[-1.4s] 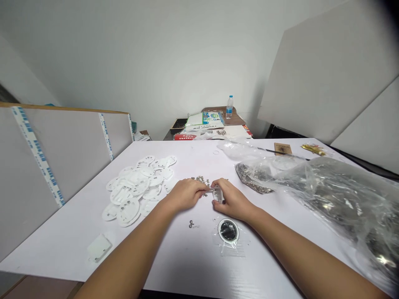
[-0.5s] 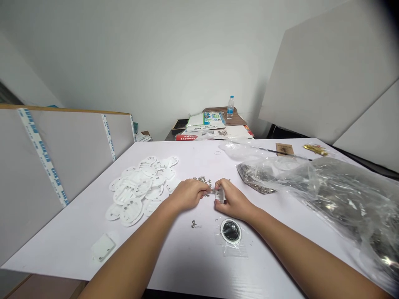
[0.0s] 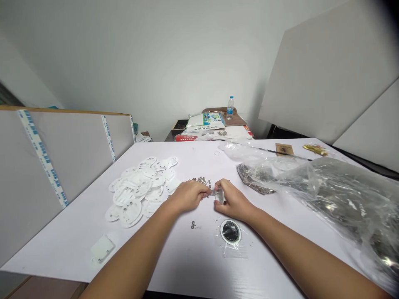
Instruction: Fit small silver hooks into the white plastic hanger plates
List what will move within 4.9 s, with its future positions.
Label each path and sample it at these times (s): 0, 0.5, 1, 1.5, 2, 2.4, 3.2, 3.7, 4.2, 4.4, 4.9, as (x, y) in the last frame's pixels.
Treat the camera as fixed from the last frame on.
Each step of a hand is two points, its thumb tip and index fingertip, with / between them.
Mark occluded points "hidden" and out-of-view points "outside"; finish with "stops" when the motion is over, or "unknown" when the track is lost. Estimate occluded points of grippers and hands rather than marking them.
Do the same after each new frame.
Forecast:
white round plastic hanger plate: (219, 195) (219, 195) (219, 195) (219, 190) (219, 187) (220, 185) (230, 178) stops
thin metal hand tool: (211, 194) (211, 194) (211, 193) (206, 189) (207, 186) (206, 183) (207, 188) (184, 178) (191, 186) stops
left hand: (203, 194)/(213, 196) (203, 194)/(212, 196) (203, 194)/(209, 200) (215, 193)/(219, 189) (217, 192)/(212, 192) (213, 191)/(208, 191) (208, 193)/(211, 192) (184, 181)/(186, 182) (189, 195)/(189, 196) stops
right hand: (219, 201)/(216, 192) (219, 201)/(216, 191) (218, 201)/(216, 192) (224, 180)/(222, 185) (225, 181)/(221, 189) (221, 183)/(218, 191) (227, 179)/(228, 175) stops

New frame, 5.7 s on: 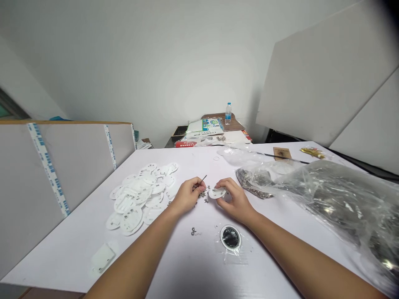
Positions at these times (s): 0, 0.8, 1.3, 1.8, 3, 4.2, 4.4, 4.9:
thin metal hand tool: (201, 181) (198, 180) (201, 181) (201, 182) (206, 186) stops
left hand: (204, 186)/(205, 189) (201, 184)/(202, 189) (209, 187)/(208, 185) (209, 186)/(210, 189) (210, 192)/(212, 193) (210, 193)/(207, 198) stops

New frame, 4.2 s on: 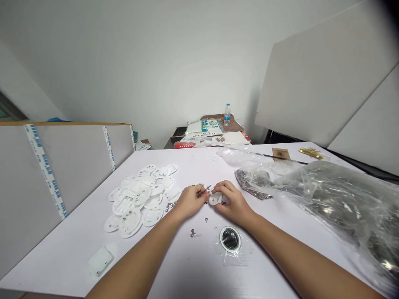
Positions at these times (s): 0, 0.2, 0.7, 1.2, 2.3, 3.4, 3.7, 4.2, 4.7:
thin metal hand tool: (205, 189) (205, 189) (205, 188) (204, 187) (201, 188) (198, 186) (197, 187) (202, 191) (208, 203)
left hand: (209, 194)/(206, 199) (209, 193)/(207, 198) (209, 195)/(205, 199) (210, 195)/(208, 197) (208, 198)/(203, 198) (208, 198)/(204, 197) (210, 199)/(204, 199) (203, 194)/(207, 192) (205, 202)/(211, 205)
right hand: (220, 202)/(212, 193) (220, 203)/(212, 194) (218, 203)/(213, 196) (218, 203)/(213, 195) (217, 205)/(215, 198) (218, 206)/(216, 194) (217, 206)/(216, 194) (221, 208)/(212, 189) (223, 209)/(215, 204)

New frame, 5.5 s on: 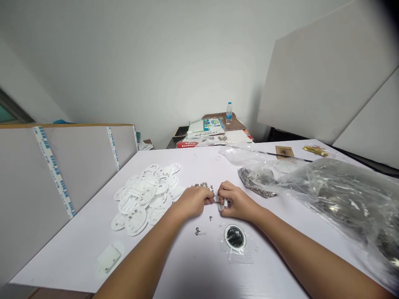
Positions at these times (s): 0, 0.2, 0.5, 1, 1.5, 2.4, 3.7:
white round plastic hanger plate: (222, 203) (222, 203) (222, 204) (223, 203) (223, 203) (220, 192) (222, 193)
thin metal hand tool: (214, 202) (215, 202) (215, 203) (216, 202) (215, 202) (209, 190) (207, 191)
left hand: (210, 201)/(212, 206) (210, 203)/(213, 207) (211, 201)/(215, 207) (212, 201)/(215, 205) (210, 201)/(212, 208) (217, 193)/(218, 192) (217, 192)/(219, 192)
right hand: (226, 208)/(224, 207) (226, 208)/(224, 207) (225, 208)/(224, 208) (226, 209)/(225, 207) (226, 209)/(225, 208) (223, 186)/(219, 193) (224, 186)/(219, 198)

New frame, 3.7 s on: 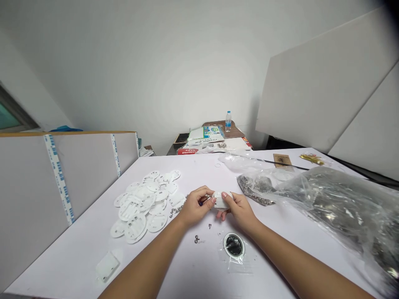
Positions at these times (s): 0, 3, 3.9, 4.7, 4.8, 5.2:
left hand: (216, 199)/(218, 199) (188, 199)/(181, 195) (216, 196)/(221, 193) (210, 202)/(211, 204) (211, 202)/(212, 202) (208, 196)/(209, 200)
right hand: (223, 193)/(218, 205) outside (222, 202)/(223, 191) (226, 195)/(226, 194) stops

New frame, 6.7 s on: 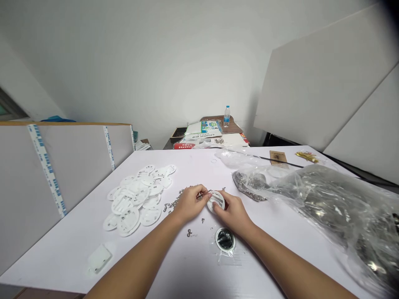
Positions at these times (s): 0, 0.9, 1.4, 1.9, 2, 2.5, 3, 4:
thin metal hand tool: (204, 194) (203, 191) (209, 193) (210, 201) (211, 201) (211, 202) (212, 202) (214, 201)
left hand: (210, 194)/(206, 198) (212, 196)/(210, 199) (209, 195)/(210, 196) (206, 201)/(210, 203) (206, 201)/(211, 203) (208, 201)/(213, 202) (211, 202)/(212, 207) (208, 201)/(210, 207)
right hand: (215, 203)/(210, 197) (218, 203)/(211, 198) (214, 212)/(215, 190) (222, 213)/(213, 195) (222, 210)/(213, 195) (219, 212)/(215, 197) stops

